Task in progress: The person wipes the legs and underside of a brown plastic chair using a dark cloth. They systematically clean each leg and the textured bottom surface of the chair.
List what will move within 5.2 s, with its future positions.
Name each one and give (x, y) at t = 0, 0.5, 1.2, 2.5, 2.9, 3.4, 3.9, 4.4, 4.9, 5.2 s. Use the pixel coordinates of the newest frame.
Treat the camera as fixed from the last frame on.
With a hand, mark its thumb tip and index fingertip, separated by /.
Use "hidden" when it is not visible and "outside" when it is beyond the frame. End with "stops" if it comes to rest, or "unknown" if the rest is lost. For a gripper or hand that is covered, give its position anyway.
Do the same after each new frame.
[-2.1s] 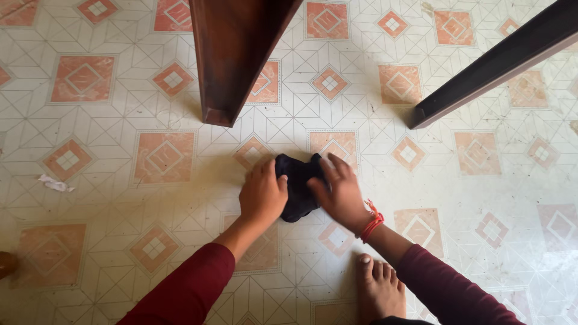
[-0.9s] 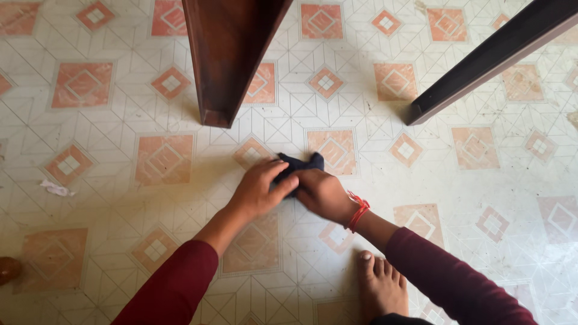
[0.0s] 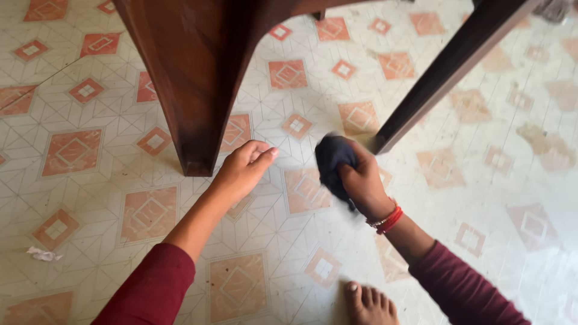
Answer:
dark navy cloth: (334, 165) (345, 114) outside (282, 77) (286, 88) (256, 66) (257, 52) (287, 35) (287, 10) (276, 22)
left hand: (275, 152)/(268, 150) (269, 105)/(268, 98) (238, 12)/(239, 7) (218, 51)/(294, 61) (264, 69)/(284, 62) (241, 48)/(272, 41) (240, 58)/(252, 64) (267, 41)/(252, 15) (251, 31)/(286, 26) (252, 45)/(278, 52)
right hand: (339, 164)/(328, 144) (388, 105)/(368, 85) (311, 55)/outside (320, 71)/(290, 2) (313, 116)/(304, 34) (259, 126)/(256, 35) (275, 86)/(260, 29) (291, 45)/outside (268, 65)/outside (269, 62)/outside

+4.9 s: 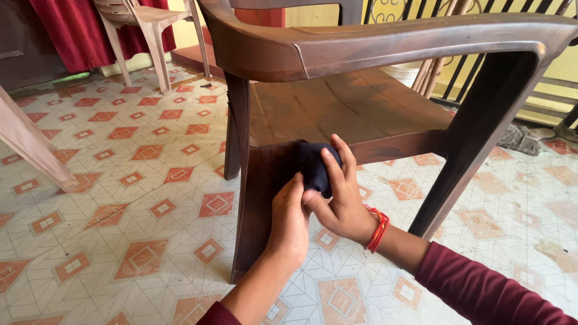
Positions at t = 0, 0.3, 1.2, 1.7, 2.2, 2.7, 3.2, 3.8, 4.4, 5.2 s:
dark navy cloth: (315, 168) (308, 172) (308, 195) (294, 166) (284, 144) (281, 143) (269, 169) (256, 197) (262, 195) (262, 195)
left hand: (295, 177)/(314, 173) (295, 183)/(309, 185) (303, 180)/(311, 167) (244, 198)/(247, 194) (248, 186)/(242, 180) (250, 182)/(242, 173) (251, 185)/(244, 177) (243, 184)/(247, 175) (246, 162)/(254, 167) (249, 194)/(244, 186)
right hand: (305, 195)/(324, 151) (304, 193)/(309, 147) (296, 229)/(303, 168) (295, 170)/(288, 154) (290, 170)/(279, 149) (289, 170)/(276, 150) (274, 205)/(265, 196) (270, 218)/(263, 212) (261, 195)/(260, 178) (251, 227)/(268, 175)

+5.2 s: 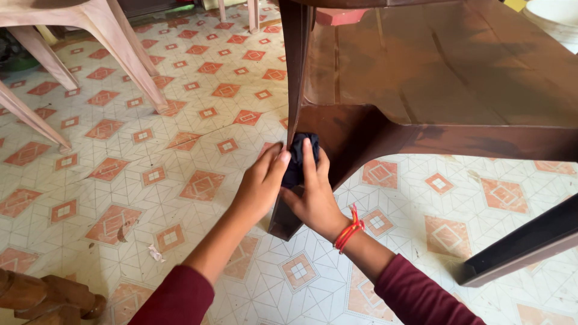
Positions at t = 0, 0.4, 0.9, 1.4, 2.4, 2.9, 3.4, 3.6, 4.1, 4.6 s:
dark navy cloth: (300, 158) (307, 169) (334, 186) (331, 200) (348, 207) (345, 199) (351, 206) (358, 205) (355, 196) (355, 197)
left hand: (285, 154)/(285, 143) (298, 199)/(284, 165) (317, 187)/(339, 177) (324, 184)/(325, 179) (339, 198)/(336, 185) (334, 192)/(337, 177) (341, 199)/(330, 180) (346, 197)/(341, 190) (359, 208)/(356, 203) (357, 216)/(353, 180)
right hand: (282, 189)/(311, 137) (313, 177)/(311, 161) (347, 196)/(350, 157) (350, 206)/(350, 184) (359, 216)/(354, 181) (353, 240)/(349, 193) (357, 209)/(364, 196) (366, 201)/(377, 190) (357, 195)/(355, 191) (369, 196)/(364, 189)

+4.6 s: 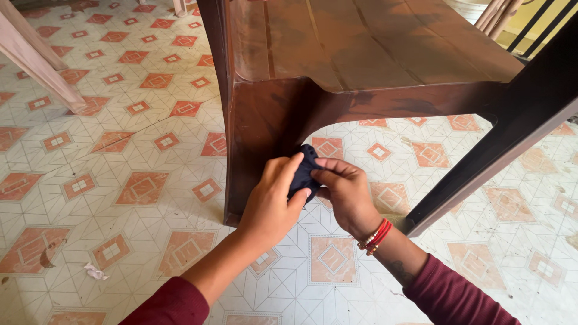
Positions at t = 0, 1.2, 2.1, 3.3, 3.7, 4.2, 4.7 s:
dark navy cloth: (304, 172) (323, 166) (320, 175) hidden hidden (369, 101) (411, 94)
left hand: (307, 190)/(300, 154) (322, 200)/(310, 187) (327, 181)/(318, 173) (265, 170)/(274, 157) (236, 112)/(218, 90) (236, 114)/(225, 95) (239, 114)/(225, 100)
right hand: (318, 170)/(313, 164) (341, 164)/(337, 158) (333, 175)/(328, 169) (271, 167)/(271, 144) (245, 166)/(232, 152) (351, 100)/(369, 83) (391, 103)/(409, 89)

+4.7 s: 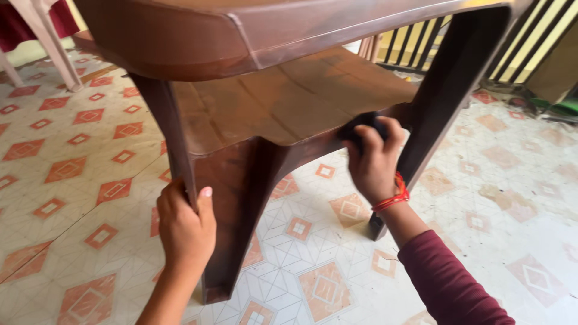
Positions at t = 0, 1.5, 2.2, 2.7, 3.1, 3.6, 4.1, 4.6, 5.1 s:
dark navy cloth: (363, 129) (276, 188) (241, 216) (220, 233) (210, 204) (210, 177) (216, 230) (224, 251) (224, 205)
left hand: (210, 190)/(188, 179) (215, 199)/(192, 185) (210, 207)/(190, 184) (223, 254)/(191, 222) (196, 244)/(195, 225) (195, 242)/(197, 224) (207, 237)/(200, 222) (194, 226)/(198, 231) (189, 208)/(198, 212)
right hand: (348, 139)/(362, 126) (280, 200)/(274, 174) (241, 216)/(230, 201) (232, 258)/(228, 247) (222, 221)/(208, 206) (225, 191)/(210, 175) (223, 255)/(212, 235) (222, 254)/(222, 238) (228, 209)/(226, 190)

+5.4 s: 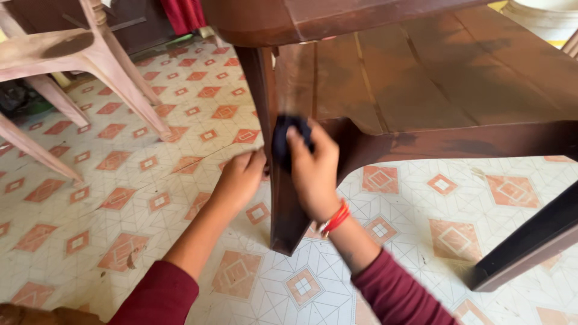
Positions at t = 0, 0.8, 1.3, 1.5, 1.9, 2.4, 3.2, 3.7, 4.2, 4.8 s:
dark navy cloth: (290, 140) (264, 133) (245, 171) (262, 176) (281, 193) (311, 211) (361, 165) (512, 156) outside outside
left hand: (261, 146)/(271, 160) (232, 75)/(258, 89) (209, 84)/(254, 96) (232, 113)/(262, 117) (266, 168)/(267, 144) (266, 168)/(270, 154) (336, 254)/(313, 203) (409, 187)/(391, 135) outside outside
right hand: (292, 136)/(288, 129) (269, 158)/(251, 124) (248, 190)/(229, 168) (276, 197)/(260, 181) (287, 214)/(277, 195) (325, 222)/(303, 205) (371, 186)/(359, 154) (493, 160)/(512, 134) outside outside

